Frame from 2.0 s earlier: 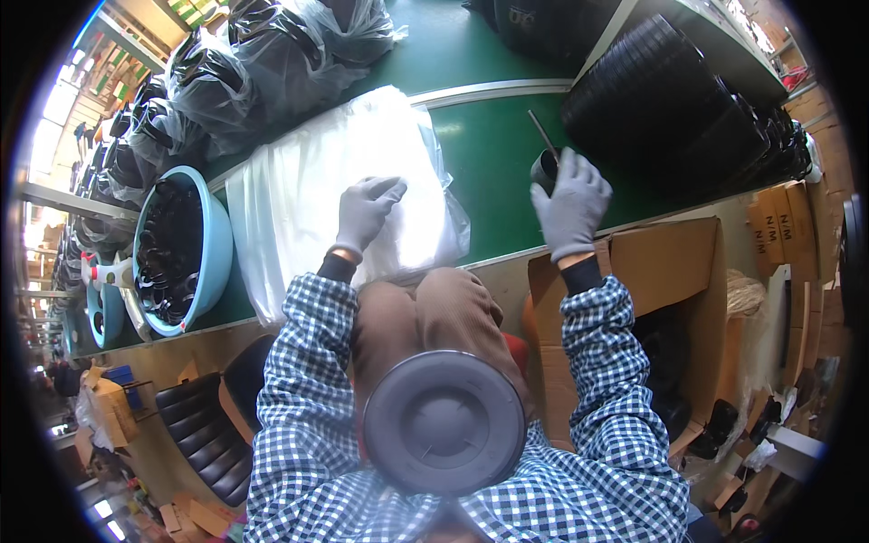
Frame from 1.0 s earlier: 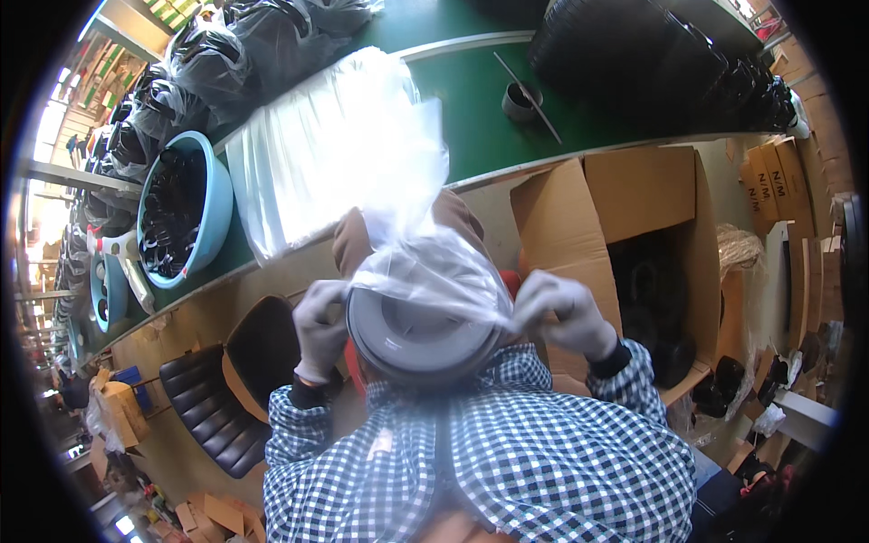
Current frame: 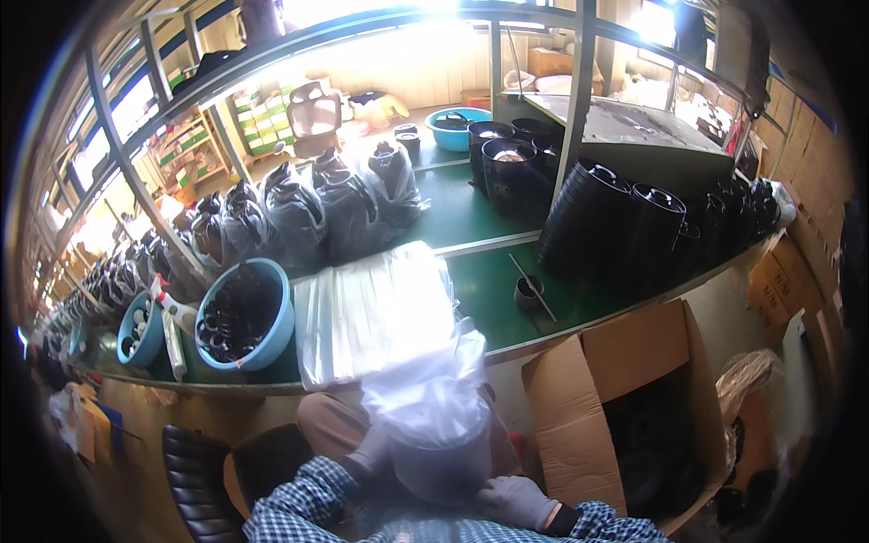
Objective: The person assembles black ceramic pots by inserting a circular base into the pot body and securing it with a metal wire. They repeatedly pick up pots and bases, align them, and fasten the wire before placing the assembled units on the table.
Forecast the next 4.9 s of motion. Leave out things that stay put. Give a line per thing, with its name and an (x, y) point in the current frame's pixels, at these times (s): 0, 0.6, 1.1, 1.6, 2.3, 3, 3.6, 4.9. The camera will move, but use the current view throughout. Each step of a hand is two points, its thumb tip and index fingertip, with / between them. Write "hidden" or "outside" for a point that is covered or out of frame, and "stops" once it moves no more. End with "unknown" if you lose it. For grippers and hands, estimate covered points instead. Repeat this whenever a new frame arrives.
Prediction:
glossy black pot: (440, 452) (481, 432) (473, 331) (440, 168) (432, 181) stops
clear plastic bag: (430, 405) (483, 415) (491, 330) (442, 184) (433, 189) stops
glossy black pot with gold print: (513, 176) (513, 176) (513, 176) (513, 176) (507, 176) (431, 301) (385, 404) (380, 345)
round black pot base: (606, 178) (606, 178) (606, 178) (606, 178) (606, 178) (606, 178) (601, 175) (488, 359)
left hand: (415, 442)/(418, 434) (445, 481)/(457, 448) (457, 387)/(454, 372) (447, 164)/(435, 176) (442, 292)/(443, 274) (411, 329)/(372, 300) (393, 348)/(366, 310) (276, 323)/(271, 284)
right hand: (482, 509)/(480, 500) (502, 471)/(511, 455) (538, 399)/(518, 403) (508, 396)/(505, 386) (528, 180)/(522, 163) (454, 262)/(481, 263) (625, 181)/(631, 198) (512, 362)/(496, 335)

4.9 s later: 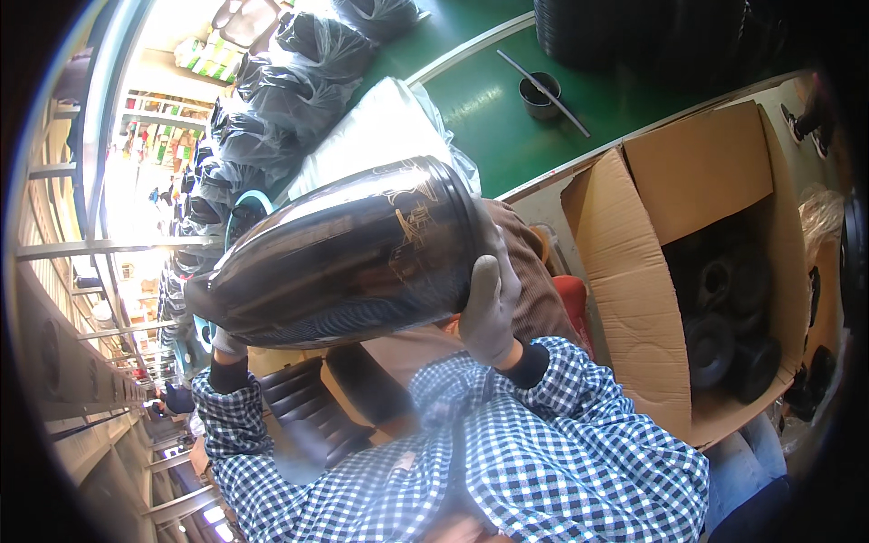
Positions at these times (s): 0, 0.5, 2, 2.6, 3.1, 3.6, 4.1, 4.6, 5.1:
glossy black pot with gold print: (339, 258) (350, 255) (321, 339) (363, 294) (344, 297) (367, 305) (442, 308) (419, 269) (456, 279)
round black pot base: (470, 238) (474, 226) (385, 341) (442, 266) (437, 231) (482, 228) (506, 208) (531, 186) (557, 164)
left hand: (250, 279)/(229, 246) (258, 287)/(242, 257) (284, 316)/(266, 293) (320, 301)/(322, 280) (298, 314)/(278, 291) (322, 327)/(301, 288) (401, 396)/(300, 293) (438, 363)/(345, 334) (460, 383)/(429, 366)
right hand: (486, 256)/(470, 202) (504, 247)/(466, 202) (419, 394)/(377, 278) (450, 336)/(430, 208) (433, 265)/(426, 208) (475, 282)/(483, 216) (516, 231)/(492, 203) (517, 246)/(483, 236) (576, 180)/(533, 164)

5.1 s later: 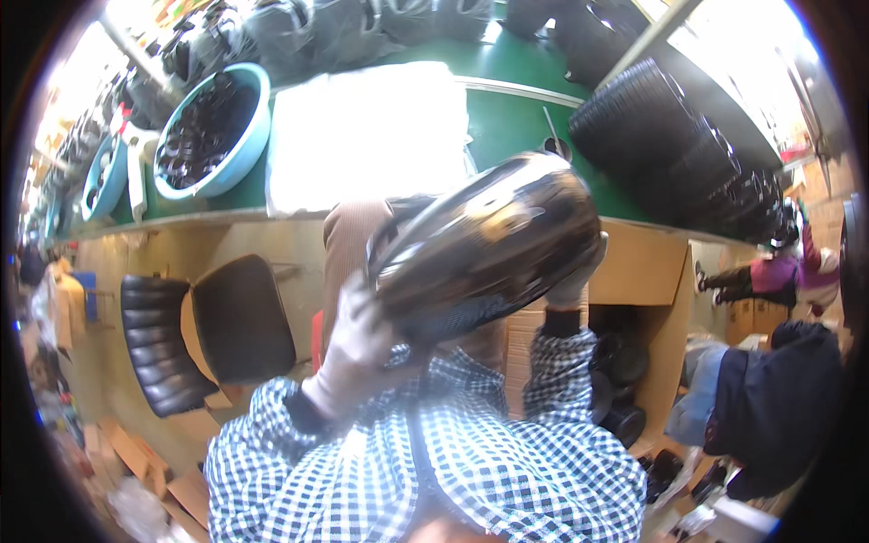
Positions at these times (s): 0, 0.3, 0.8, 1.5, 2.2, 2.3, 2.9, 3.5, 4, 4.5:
glossy black pot with gold print: (482, 247) (405, 292) (404, 328) stops
metal socket wrench with crossbar: (555, 147) (555, 147) (483, 170) (397, 281) (421, 317) (429, 324) (494, 181) (535, 164) (530, 156) (530, 156)
round black pot base: (584, 206) (409, 278) (406, 278) (408, 303) (407, 323) (416, 327) (412, 345) stops
clear plastic bag: hidden hidden hidden hidden hidden hidden (407, 145) (426, 131) (432, 127) (438, 208)
left hand: (423, 353)/(405, 323) (362, 278)/(363, 265) (330, 234)/(314, 173) (397, 355)/(389, 276) (508, 213)/(514, 251) (547, 246)/(523, 277) (475, 106)/(480, 121) (450, 156)/(446, 153) (437, 153)/(433, 147) (359, 261)/(360, 242)
right hand: (584, 224)/(556, 198) (426, 335)/(417, 316) (547, 178)/(527, 174) (437, 194)/(406, 211) (385, 444)/(379, 427) (352, 432)/(351, 416) (525, 221)/(525, 229) (540, 199)/(557, 195) (447, 144)/(451, 142) (511, 307)/(508, 300)

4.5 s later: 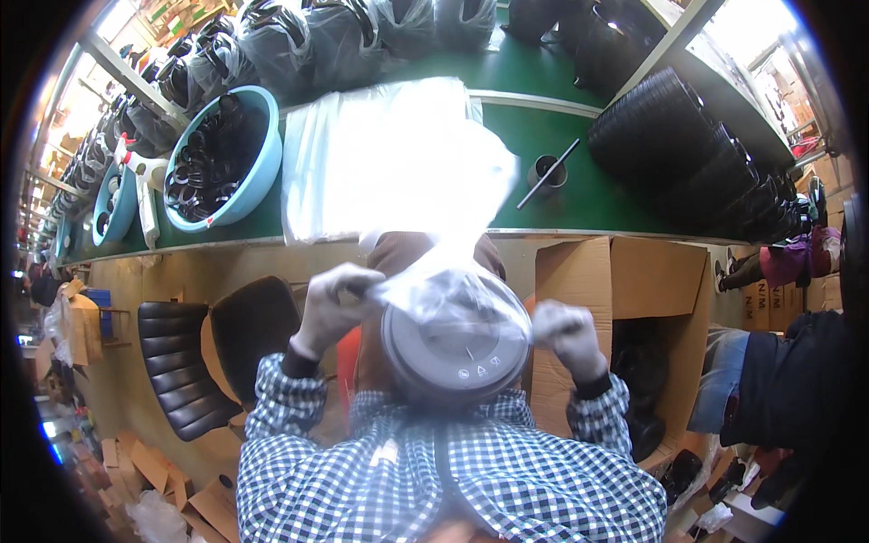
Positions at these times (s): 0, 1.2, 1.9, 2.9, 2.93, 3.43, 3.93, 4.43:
glossy black pot with gold print: (454, 339) (496, 68) (426, 29) stops
clear plastic bag: (459, 244) (514, 97) (428, 41) stops
stack of round black bases: hidden hidden hidden (594, 413) (591, 413) (588, 415) (573, 420) (591, 408)
left hand: (379, 300)/(379, 280) (454, 102)/(447, 90) (414, 32)/(421, 5) (502, 155)/(517, 143) (518, 166)/(535, 156) (602, 427)/(610, 424) (587, 431)/(592, 423) (600, 421)/(609, 414)
right hand: (534, 344)/(531, 338) (547, 325)/(528, 312) (554, 282)/(543, 274) (632, 415)/(627, 417) (627, 416)/(622, 418) (589, 432)/(579, 430) (592, 437)/(584, 439) (643, 439)/(638, 443)

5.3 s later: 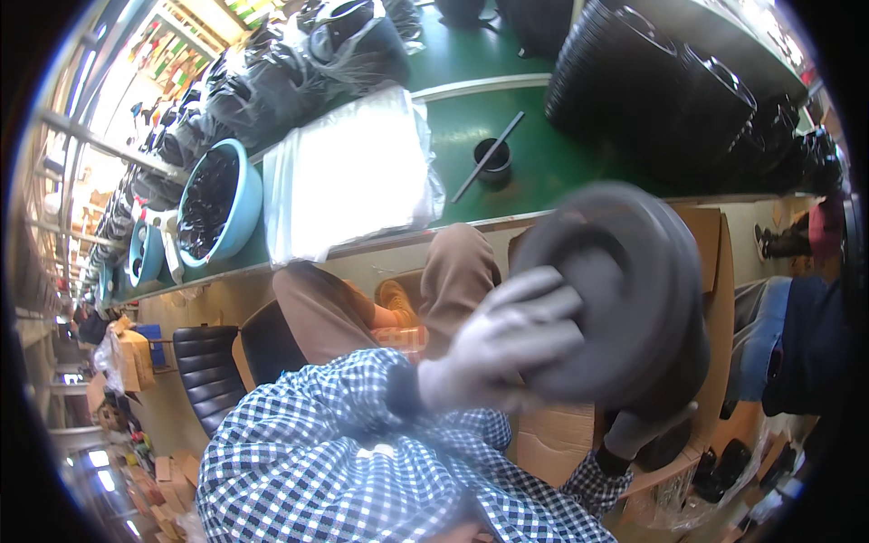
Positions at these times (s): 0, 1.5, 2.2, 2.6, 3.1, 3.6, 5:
stack of round black bases: (618, 299) (299, 168) stops
round black pot base: hidden (296, 150) (382, 279) (394, 274) (550, 204) hidden (526, 156)
round black pot base: hidden hidden (258, 161) (258, 161) (258, 161) (258, 161) (418, 215)
small black round cap: hidden (199, 210) (348, 275) (393, 279) (554, 201) hidden (528, 153)
small black round cap: hidden hidden hidden hidden hidden (217, 222) (401, 217)
left hand: (548, 385)/(564, 338) (226, 206)/(219, 205) (356, 267)/(339, 250) (381, 273)/(376, 236) (342, 255)/(344, 229) (236, 223)/(231, 220) (407, 234)/(391, 185)
right hand: (652, 391)/(677, 392) (290, 97)/(305, 90) (385, 285)/(421, 239) (410, 280)/(443, 238) (553, 206)/(570, 191) (538, 133)/(557, 119) (447, 224)/(480, 190)

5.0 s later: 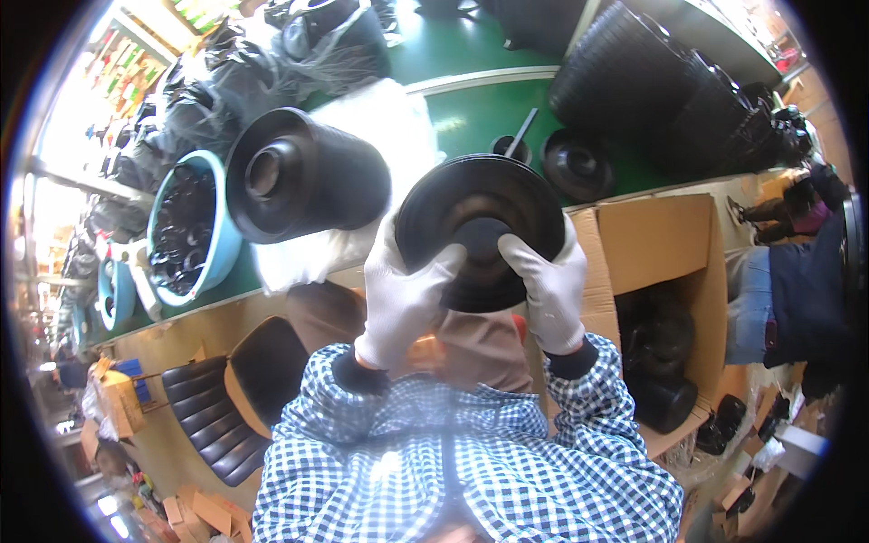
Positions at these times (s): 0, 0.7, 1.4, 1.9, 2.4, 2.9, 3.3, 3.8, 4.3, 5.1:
round black pot base: (479, 232) hidden hidden (574, 172) (574, 172) hidden hidden hidden hidden hidden
round black pot base: (270, 174) (270, 174) (347, 205) (399, 280) (418, 291) (595, 167) (583, 136) (600, 163) (594, 164) (556, 169)
round black pot base: hidden hidden (278, 184) (278, 184) (278, 184) (278, 184) (278, 184) (278, 184) (278, 184) (375, 180)
small black round cap: (481, 242) hidden hidden (576, 168) (576, 168) hidden hidden hidden hidden hidden
small black round cap: hidden (183, 269) (190, 240) (396, 291) (419, 297) (600, 163) (589, 134) hidden hidden (557, 165)
small black round cap: hidden hidden hidden hidden hidden hidden hidden hidden (226, 242) (358, 192)
left hand: (463, 253)/(427, 195) (205, 262)/(196, 255) (217, 255)/(206, 241) (390, 276)/(377, 263) (410, 305)/(374, 233) (330, 294)/(310, 255) (193, 262)/(184, 254) (204, 253)/(202, 236) (230, 252)/(216, 244) (363, 237)/(353, 204)
right hand: (501, 237)/(524, 197) (498, 122)/(489, 108) (463, 190)/(456, 150) (411, 293)/(431, 241) (432, 295)/(453, 246) (610, 156)/(626, 152) (615, 139)/(626, 119) (639, 167)/(643, 165) (517, 121)/(529, 107) (373, 192)/(388, 141)

